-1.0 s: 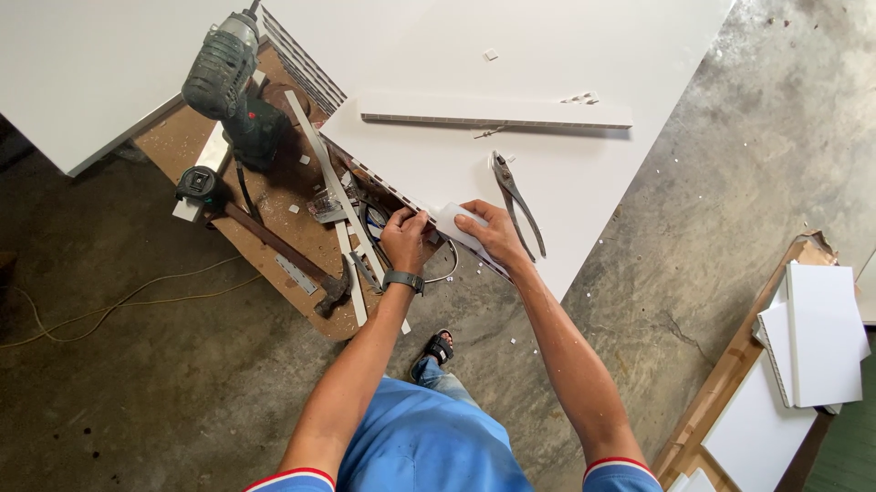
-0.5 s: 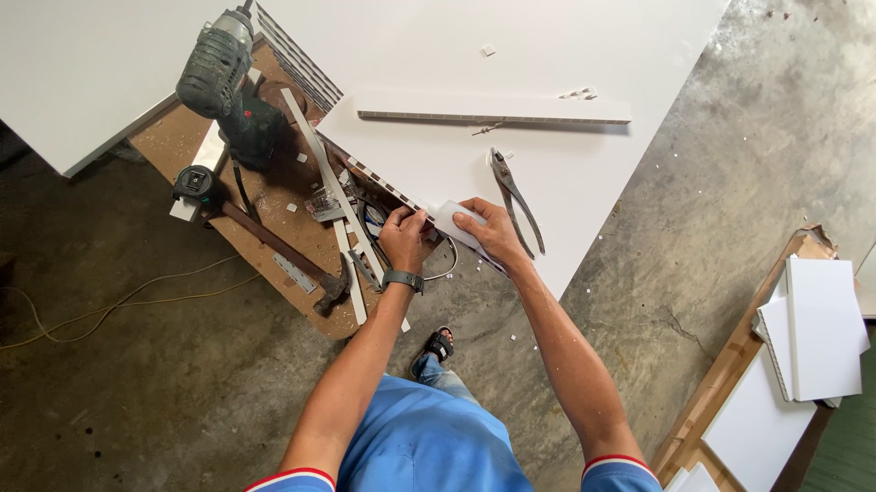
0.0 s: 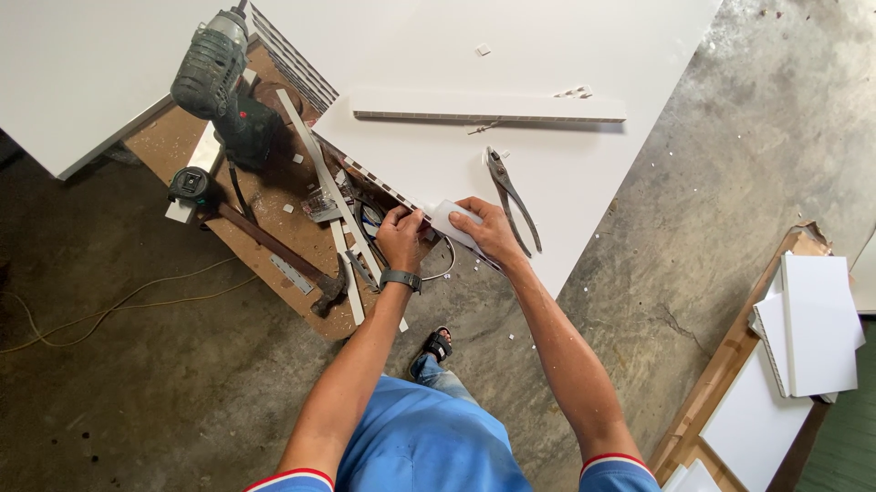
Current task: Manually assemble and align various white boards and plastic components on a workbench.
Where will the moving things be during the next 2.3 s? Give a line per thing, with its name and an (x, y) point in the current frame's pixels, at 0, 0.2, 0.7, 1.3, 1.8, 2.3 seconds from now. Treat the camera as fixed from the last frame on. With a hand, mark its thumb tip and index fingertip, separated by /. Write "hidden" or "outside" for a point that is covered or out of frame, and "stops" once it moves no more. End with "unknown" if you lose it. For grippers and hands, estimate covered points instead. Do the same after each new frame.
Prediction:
translucent white glue bottle: (453, 221) (459, 225) (470, 233) (469, 233) (476, 241) (478, 246)
left hand: (418, 211)/(415, 207) (418, 210)/(415, 206) (385, 212)/(390, 204) (333, 167)/(356, 132) (335, 176)/(368, 140) (339, 177)/(368, 142)
right hand: (451, 216)/(452, 212) (458, 220)/(458, 214) (468, 227)/(467, 221) (466, 229)/(466, 223) (474, 237)/(474, 230) (477, 241)/(476, 235)

